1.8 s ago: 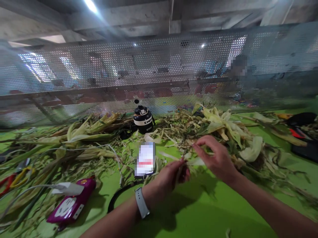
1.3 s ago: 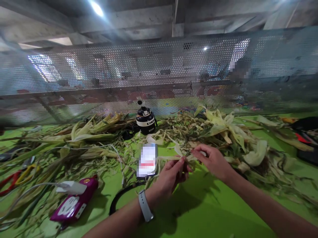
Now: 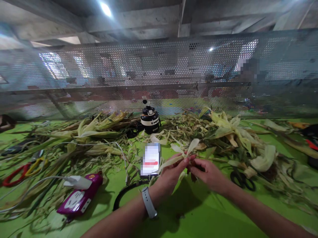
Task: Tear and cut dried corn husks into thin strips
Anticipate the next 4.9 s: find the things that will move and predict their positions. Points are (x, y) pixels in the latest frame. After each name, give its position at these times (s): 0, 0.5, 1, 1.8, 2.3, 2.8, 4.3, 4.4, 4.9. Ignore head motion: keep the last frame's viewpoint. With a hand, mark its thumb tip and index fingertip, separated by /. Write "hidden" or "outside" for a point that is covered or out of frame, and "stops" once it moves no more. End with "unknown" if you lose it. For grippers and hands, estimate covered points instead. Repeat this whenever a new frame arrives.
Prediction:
pale corn husk strip bundle: (186, 156) (184, 155) (183, 155) (191, 158) (195, 164) (187, 159) (183, 157) (183, 157) (180, 157)
left hand: (189, 159)/(191, 156) (187, 156)/(189, 152) (185, 153)/(188, 159) (190, 158)/(192, 162) (197, 167)/(199, 170) (188, 156)/(192, 171) (184, 154)/(183, 154) (184, 153)/(182, 154) (182, 150)/(185, 152)
right hand: (186, 167)/(190, 175) (187, 168)/(196, 177) (194, 153)/(200, 167) (196, 155)/(195, 158) (196, 153)/(198, 161) (190, 162)/(191, 169) (186, 175)/(191, 180) (185, 175)/(190, 180) (189, 161)/(189, 173)

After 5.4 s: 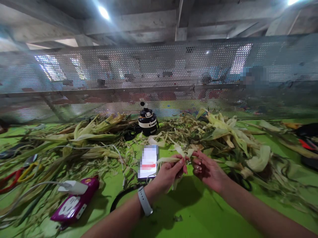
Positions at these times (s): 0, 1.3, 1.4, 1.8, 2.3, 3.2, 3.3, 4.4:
left hand: (186, 159)/(185, 163) (184, 158)/(188, 160) (182, 156)/(185, 157) (184, 159)/(184, 158) (184, 158)/(184, 156) (180, 156)/(177, 152) (180, 156)/(179, 155) (186, 163)/(182, 164)
right hand: (194, 152)/(194, 156) (188, 163)/(185, 163) (188, 161)/(184, 159) (192, 159)/(189, 160) (190, 162)/(188, 164) (187, 164)/(184, 165) (186, 166)/(184, 168) (190, 158)/(191, 161)

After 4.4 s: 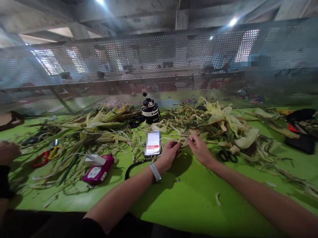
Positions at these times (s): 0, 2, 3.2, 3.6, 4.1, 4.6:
right hand: (187, 138)/(188, 141) (187, 141)/(188, 143) (186, 141)/(187, 141) (187, 140)/(187, 141) (187, 141)/(188, 139) (195, 136)/(191, 136)

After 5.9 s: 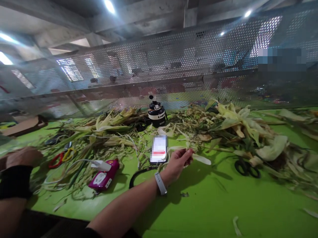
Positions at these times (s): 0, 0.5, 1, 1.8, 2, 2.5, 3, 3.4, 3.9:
left hand: (192, 150)/(193, 156) (193, 150)/(194, 155) (190, 149)/(191, 154) (195, 155)/(193, 162) (195, 155)/(194, 162) (189, 153)/(192, 165) (187, 153)/(191, 159) (187, 153)/(189, 153) (189, 155)/(190, 164)

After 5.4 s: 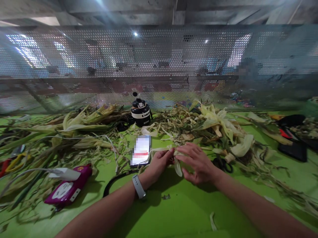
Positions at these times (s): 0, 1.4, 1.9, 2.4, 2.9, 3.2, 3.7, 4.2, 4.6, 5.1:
left hand: (176, 149)/(177, 157) (179, 153)/(181, 151) (183, 161)/(183, 155) (179, 155)/(178, 149) (177, 150)/(176, 149) (179, 153)/(177, 152) (178, 151)/(176, 151) (177, 154)/(176, 152) (178, 155)/(174, 151) (172, 149)/(168, 146)
right hand: (184, 167)/(175, 158) (182, 154)/(180, 153) (180, 153)/(182, 154) (179, 153)/(180, 156) (180, 157)/(178, 158) (180, 155)/(177, 150) (180, 156)/(178, 157) (180, 155)/(178, 155) stops

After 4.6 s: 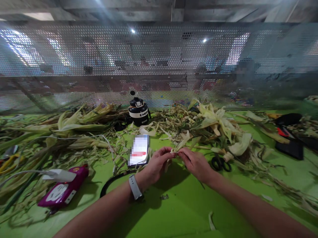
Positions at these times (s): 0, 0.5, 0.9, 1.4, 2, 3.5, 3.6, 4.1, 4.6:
left hand: (177, 154)/(172, 151) (171, 149)/(167, 146) (175, 155)/(172, 152) (177, 155)/(173, 151) (171, 146)/(166, 145) (179, 155)/(172, 152) stops
right hand: (179, 154)/(176, 155) (179, 156)/(176, 154) (182, 156)/(176, 155) (177, 153)/(181, 153) (182, 146)/(186, 139) (180, 148)/(183, 151) (179, 151)/(182, 154) (179, 155)/(181, 156) (179, 154)/(180, 156)

